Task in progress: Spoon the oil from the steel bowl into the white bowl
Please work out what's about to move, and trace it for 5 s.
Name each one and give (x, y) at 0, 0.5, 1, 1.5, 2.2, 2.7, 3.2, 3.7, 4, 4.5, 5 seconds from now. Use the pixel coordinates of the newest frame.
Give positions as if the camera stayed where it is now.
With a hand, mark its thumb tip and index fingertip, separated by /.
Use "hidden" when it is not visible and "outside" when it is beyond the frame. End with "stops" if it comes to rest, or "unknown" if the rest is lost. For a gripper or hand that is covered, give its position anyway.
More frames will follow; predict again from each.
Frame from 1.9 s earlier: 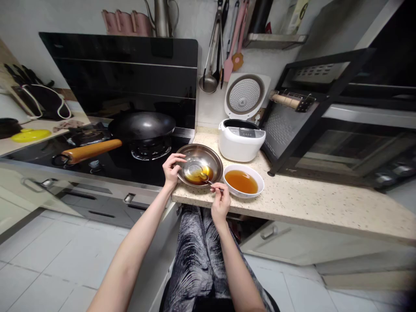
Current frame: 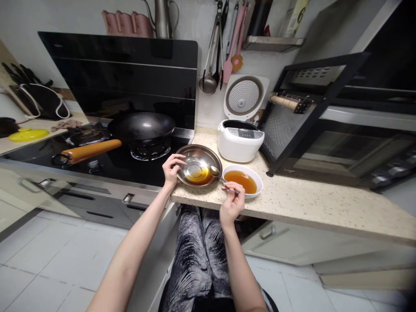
metal spoon: (222, 178) (240, 181) (238, 183) (239, 184) (210, 183) (209, 183) (208, 183) (207, 182) (207, 182) (207, 182) (213, 181)
right hand: (233, 187)/(227, 188) (250, 191)/(245, 190) (239, 196)/(231, 190) (240, 196)/(235, 192) (218, 190)/(212, 191) (218, 188)/(212, 189) (217, 188)/(212, 188) (216, 188)/(210, 189) (216, 189)/(211, 189) (218, 189)/(213, 190) (225, 190)/(219, 190)

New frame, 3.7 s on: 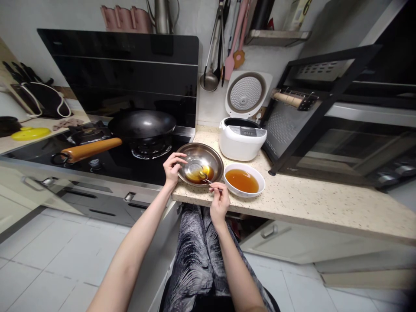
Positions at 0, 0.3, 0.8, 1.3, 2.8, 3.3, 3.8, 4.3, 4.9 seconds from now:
metal spoon: (208, 181) (209, 181) (209, 181) (215, 180) (239, 181) (230, 180) (214, 181) stops
right hand: (218, 187)/(211, 188) (218, 188)/(212, 188) (220, 188)/(214, 189) (226, 189)/(220, 189) (239, 195)/(230, 188) (238, 193)/(233, 191) (224, 187)/(218, 186) stops

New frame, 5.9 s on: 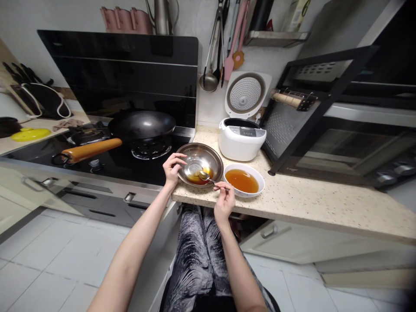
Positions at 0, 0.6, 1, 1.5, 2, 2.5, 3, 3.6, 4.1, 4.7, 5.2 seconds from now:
metal spoon: (212, 181) (225, 180) (242, 181) (240, 182) (242, 182) (215, 181) (211, 181) (210, 181) (210, 180) (215, 179) (231, 178)
right hand: (224, 187)/(218, 187) (242, 189)/(236, 189) (254, 192)/(249, 190) (244, 195)/(238, 187) (246, 195)/(242, 190) (227, 189)/(221, 190) (221, 187)/(216, 186) (220, 186)/(214, 187) (220, 187)/(214, 188) (227, 188)/(220, 189) (246, 190)/(238, 190)

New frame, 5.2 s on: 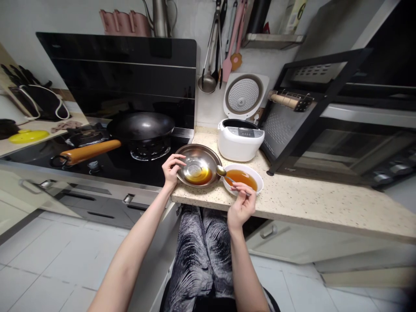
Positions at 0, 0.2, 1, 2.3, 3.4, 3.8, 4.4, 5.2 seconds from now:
metal spoon: (229, 179) (238, 180) (239, 182) (210, 182) (210, 183) (208, 182) (213, 182) (237, 179)
right hand: (244, 190)/(237, 191) (251, 191)/(244, 190) (242, 194)/(236, 192) (217, 188)/(214, 185) (222, 185)/(215, 187) (222, 188)/(217, 190) (226, 189)/(220, 190) (251, 190)/(245, 189)

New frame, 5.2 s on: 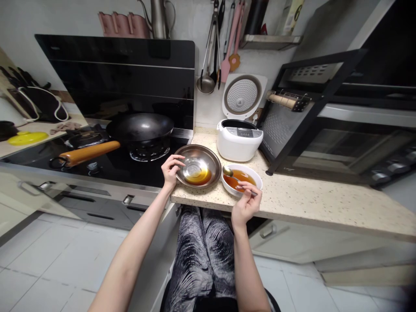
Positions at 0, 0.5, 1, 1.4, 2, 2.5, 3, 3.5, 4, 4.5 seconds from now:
metal spoon: (236, 179) (235, 181) (240, 181) (212, 183) (209, 184) (208, 183) (207, 182) (207, 182) (220, 180) (237, 181)
right hand: (250, 190)/(244, 189) (239, 193)/(232, 189) (248, 194)/(243, 192) (221, 190)/(216, 190) (218, 188)/(213, 189) (218, 188)/(212, 189) (217, 188)/(212, 189) (219, 189)/(213, 191) (233, 189)/(227, 190) (249, 191)/(243, 190)

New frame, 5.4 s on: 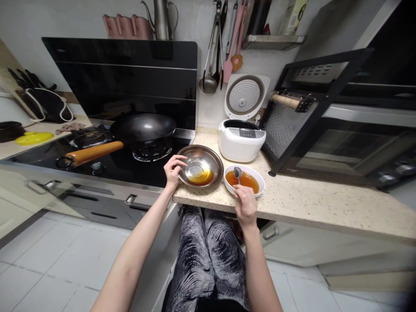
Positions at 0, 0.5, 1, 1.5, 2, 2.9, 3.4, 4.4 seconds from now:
metal spoon: (239, 181) (237, 178) (248, 177) (214, 182) (212, 183) (209, 182) (217, 181) (243, 183)
right hand: (236, 195)/(230, 191) (233, 197)/(226, 196) (256, 190)/(249, 187) (223, 186)/(217, 186) (223, 186)/(217, 187) (226, 187)/(220, 189) (233, 187)/(228, 188) (252, 194)/(246, 192)

